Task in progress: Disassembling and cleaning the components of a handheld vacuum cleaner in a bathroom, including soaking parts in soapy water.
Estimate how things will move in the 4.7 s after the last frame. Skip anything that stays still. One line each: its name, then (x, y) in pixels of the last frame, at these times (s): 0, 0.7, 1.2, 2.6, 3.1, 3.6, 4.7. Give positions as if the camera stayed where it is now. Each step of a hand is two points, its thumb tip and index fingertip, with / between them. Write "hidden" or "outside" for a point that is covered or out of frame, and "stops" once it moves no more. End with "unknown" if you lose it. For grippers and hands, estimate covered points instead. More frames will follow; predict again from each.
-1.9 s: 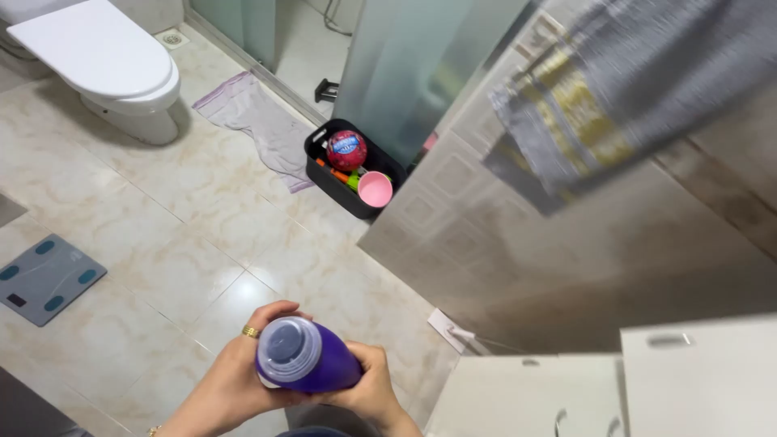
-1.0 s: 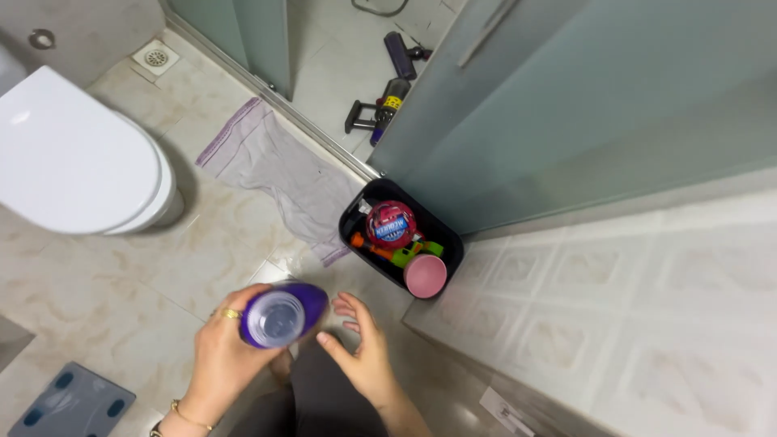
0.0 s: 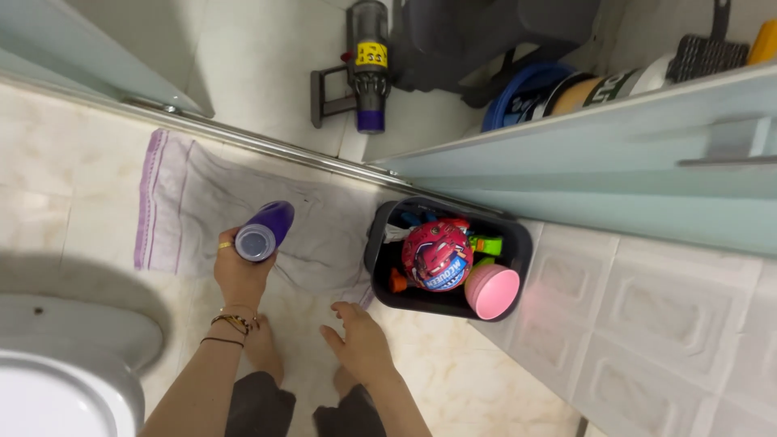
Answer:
purple detergent bottle: (268, 226) (268, 199) (258, 185) stops
clear bottle cap: (255, 243) (291, 216) (307, 216) hidden hidden hidden hidden
red cartoon ball: (437, 255) (436, 252) (435, 254) (471, 334) stops
pink plastic bowl: (493, 291) (493, 291) (493, 291) (501, 297) (481, 384) (480, 381) (488, 392)
green and orange toy gun: (399, 282) (399, 282) (399, 282) (438, 267) (451, 269) (484, 364) (459, 353)
left hand: (277, 249)/(243, 231) (300, 223)/(261, 204) (436, 272)/(417, 229) (423, 287)/(431, 264) (424, 286)/(430, 265) (450, 349)/(473, 339) (428, 281)/(428, 272)
right hand: (324, 329)/(334, 309) (431, 265)/(456, 254) (472, 265)/(471, 259) (472, 314)/(475, 308) (446, 388)/(450, 382) (450, 375)/(459, 375) (480, 349)/(483, 357)

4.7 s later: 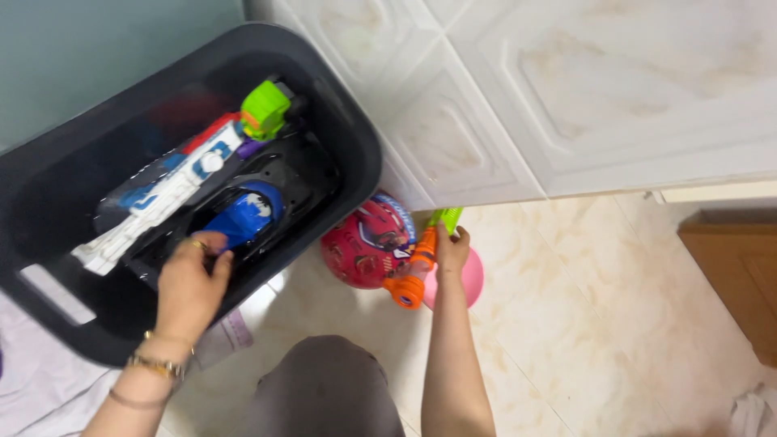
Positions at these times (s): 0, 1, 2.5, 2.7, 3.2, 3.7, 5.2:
black and blue toy Batmobile: (237, 218) (245, 218) (497, 313) (484, 291) (425, 286) stops
white, blue and red toy gun: (168, 194) (168, 194) (168, 194) (168, 194) (196, 182) (214, 189) (434, 251)
small purple toy piece: (251, 147) (251, 147) (251, 147) (251, 147) (251, 147) (297, 173) (450, 280)
left hand: (229, 253)/(221, 240) (274, 248)/(273, 227) (449, 344)/(472, 330) (374, 315)/(401, 302) (198, 230)/(186, 212) (194, 252)/(172, 231) (393, 309)/(386, 279)
right hand: (440, 224)/(457, 227) (383, 249)/(415, 224) (536, 403)/(526, 383) (509, 375)/(500, 358) (489, 297)/(511, 303) (321, 177)/(313, 147) (433, 301)/(454, 294)

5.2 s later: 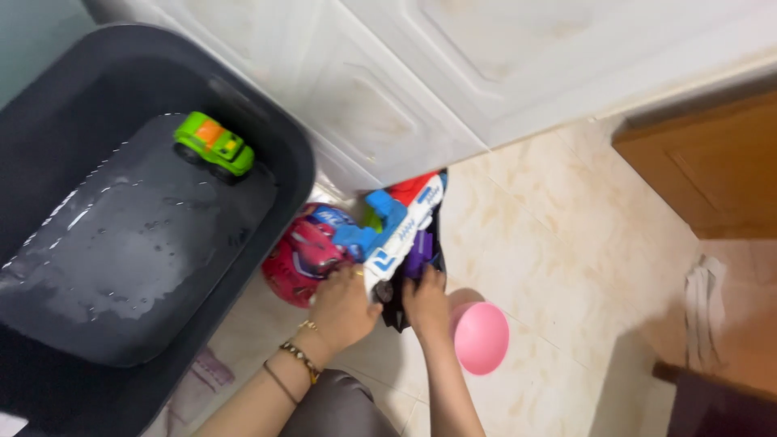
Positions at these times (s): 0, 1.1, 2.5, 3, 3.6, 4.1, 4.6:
black plastic tub: (134, 231) (134, 231) (79, 256) outside hidden hidden hidden
white, blue and red toy gun: (396, 231) (378, 233) (378, 233) (378, 233) (378, 233) (378, 233) hidden
small purple toy piece: (420, 252) (434, 240) (434, 240) (434, 240) (434, 240) hidden hidden
green toy truck: (214, 144) (261, 154) (304, 209) stops
left hand: (371, 301)/(356, 273) (200, 335)/(205, 309) outside/(104, 409) outside outside unknown
right hand: (409, 279)/(428, 265) (266, 185)/(285, 138) (222, 296)/(212, 295) outside unknown

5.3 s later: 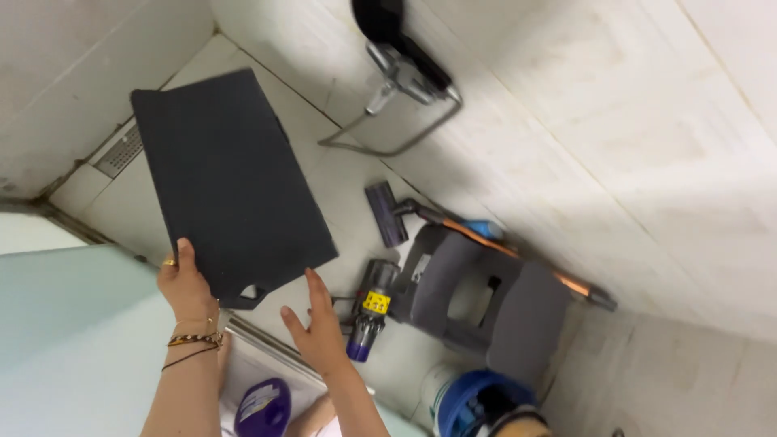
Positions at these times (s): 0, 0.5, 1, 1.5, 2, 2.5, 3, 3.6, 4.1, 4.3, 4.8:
black plastic tub: (231, 185) (179, 139) (230, 199) (287, 181) stops
left hand: (189, 239)/(199, 247) (156, 201)/(162, 200) (260, 266)/(251, 269) (292, 269)/(306, 250) (372, 111)/(374, 92) (382, 87)/(386, 68) (369, 104)/(384, 86) (392, 95)/(408, 68) (315, 266)/(324, 253) (294, 325)/(302, 315) (266, 387)/(274, 380)
right hand: (284, 310)/(309, 270) (289, 305)/(307, 271) (325, 315)/(337, 297) (324, 303)/(332, 287) (322, 269)/(332, 252) (322, 290)/(329, 276) (321, 289)/(324, 277) (346, 313)/(343, 300) (323, 350)/(323, 340) (295, 389)/(297, 379) (269, 432)/(267, 423)

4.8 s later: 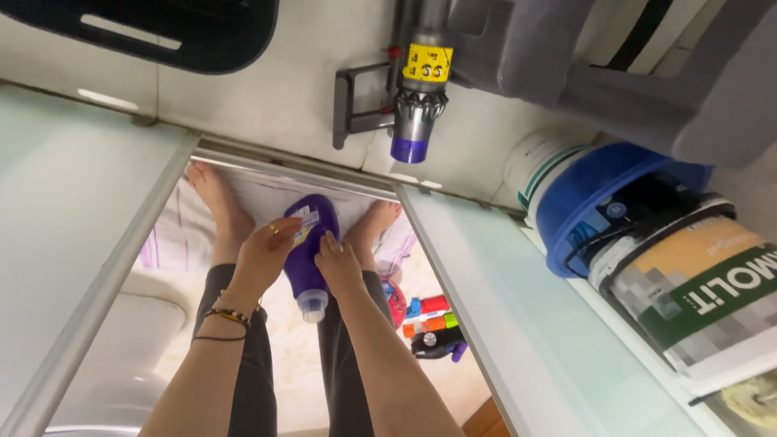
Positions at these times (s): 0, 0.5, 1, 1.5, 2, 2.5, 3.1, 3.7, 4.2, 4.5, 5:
purple detergent bottle: (310, 246) (316, 242) (218, 101) (293, 43) (269, 30) (295, 55) (457, 213) (560, 193) (730, 166) outside outside
clear bottle cap: (313, 305) (278, 259) hidden hidden hidden hidden hidden hidden outside outside outside
left hand: (292, 236)/(300, 223) (269, 224)/(277, 208) (76, 45)/outside unknown
right hand: (324, 262)/(319, 253) (309, 294)/(316, 249) (210, 166)/(250, 120) outside outside (245, 116)/(282, 61) (349, 346)/(435, 262) (510, 344)/(576, 255) outside outside (732, 173)/(713, 169)

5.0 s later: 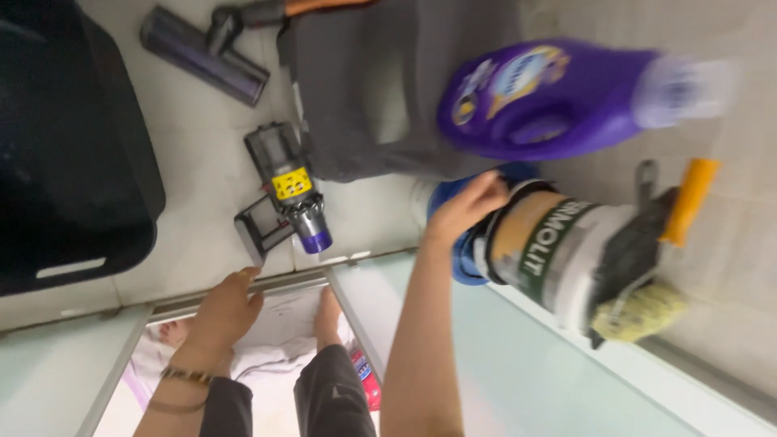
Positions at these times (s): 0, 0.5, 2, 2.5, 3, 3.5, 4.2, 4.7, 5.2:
handheld vacuum body: (287, 186) (293, 191) (185, 286) (114, 352) (56, 385) outside outside outside outside
purple vacuum filter: (320, 243) (320, 243) outside outside outside outside stops
left hand: (260, 293)/(256, 269) (282, 258)/(276, 234) (234, 353)/(187, 335) (160, 433)/(136, 430) outside outside unknown
right hand: (481, 178)/(480, 177) (344, 244)/(335, 252) outside/(183, 431) (345, 329)/(299, 278) (130, 218)/(182, 192) (264, 294)/(267, 278) outside (245, 436)/(248, 430) (287, 385)/(290, 355)

